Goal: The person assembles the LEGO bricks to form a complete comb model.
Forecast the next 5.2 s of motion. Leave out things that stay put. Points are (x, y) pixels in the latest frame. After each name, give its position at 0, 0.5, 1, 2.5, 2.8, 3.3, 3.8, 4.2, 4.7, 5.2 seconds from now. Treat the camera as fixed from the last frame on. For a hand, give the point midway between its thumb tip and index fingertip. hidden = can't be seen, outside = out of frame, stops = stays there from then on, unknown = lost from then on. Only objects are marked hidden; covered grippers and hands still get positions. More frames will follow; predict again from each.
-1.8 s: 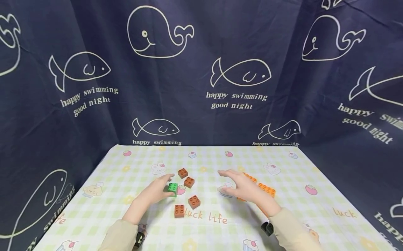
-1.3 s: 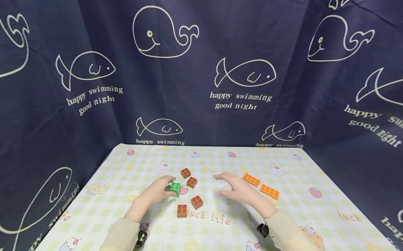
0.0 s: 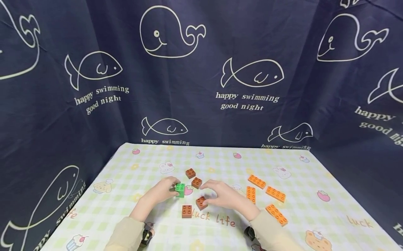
green building brick: (180, 190) (180, 190) (180, 190) (182, 190) (183, 190) (188, 191) (195, 191) (199, 192) (204, 194) (210, 196)
brown square brick: (201, 203) (201, 203) (202, 203) (210, 198) (213, 197) (218, 198) (224, 198) (229, 197) (233, 197) (237, 197)
left hand: (184, 190) (183, 190) (184, 190) (186, 191) (187, 190) (192, 190) (199, 192) (202, 192) (209, 195) (214, 197)
right hand: (205, 196) (203, 201) (204, 204) (212, 200) (215, 199) (220, 199) (226, 200) (231, 199) (235, 199) (240, 199)

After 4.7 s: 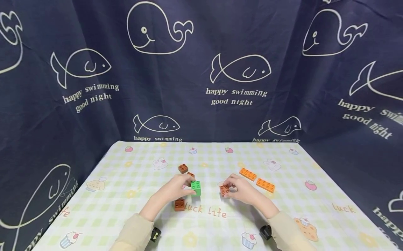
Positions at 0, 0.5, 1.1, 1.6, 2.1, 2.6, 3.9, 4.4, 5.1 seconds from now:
green building brick: (196, 188) (201, 190) (208, 194) (213, 196) (217, 200) (216, 204) (217, 206) (217, 207) (218, 209)
brown square brick: (224, 190) (228, 190) (232, 190) (234, 190) (233, 190) (230, 190) (221, 195) (219, 198) (218, 200)
left hand: (200, 189) (205, 191) (212, 196) (217, 198) (220, 203) (220, 207) stops
right hand: (226, 192) (230, 192) (234, 192) (237, 191) (237, 191) (233, 191) (223, 198) (222, 200) (220, 203)

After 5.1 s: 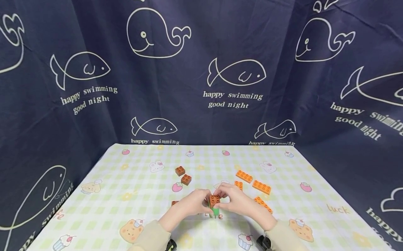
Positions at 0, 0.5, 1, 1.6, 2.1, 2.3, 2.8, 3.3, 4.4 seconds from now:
right hand: (217, 203) (217, 204) (216, 204) (216, 204) (216, 204) (216, 204) (218, 200) (225, 195) (243, 194)

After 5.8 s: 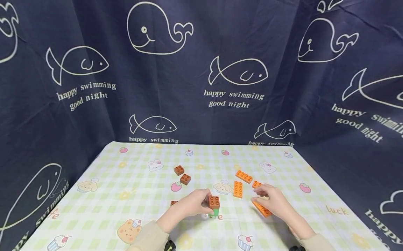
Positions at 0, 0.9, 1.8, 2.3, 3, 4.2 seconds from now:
orange flat rectangular brick: (261, 207) (261, 207) (261, 206) (260, 205) (260, 204) (259, 198)
right hand: (257, 196) (261, 199) (262, 207) (261, 207) (262, 207) (261, 201)

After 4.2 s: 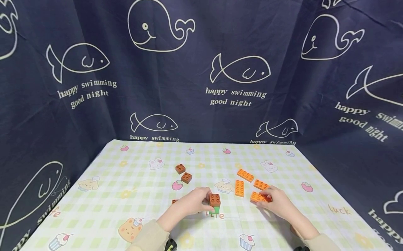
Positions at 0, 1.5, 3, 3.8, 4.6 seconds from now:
orange flat rectangular brick: (261, 198) (253, 191) (238, 187) (231, 189) (224, 194)
right hand: (262, 200) (254, 191) (239, 187) (230, 189) (224, 194)

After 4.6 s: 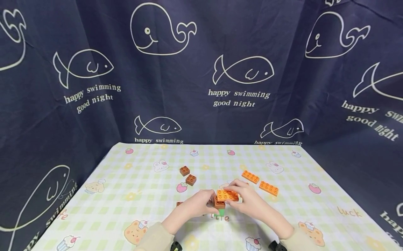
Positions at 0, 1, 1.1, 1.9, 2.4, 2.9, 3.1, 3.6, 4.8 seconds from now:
right hand: (228, 196) (225, 200) (225, 200) (226, 202) stops

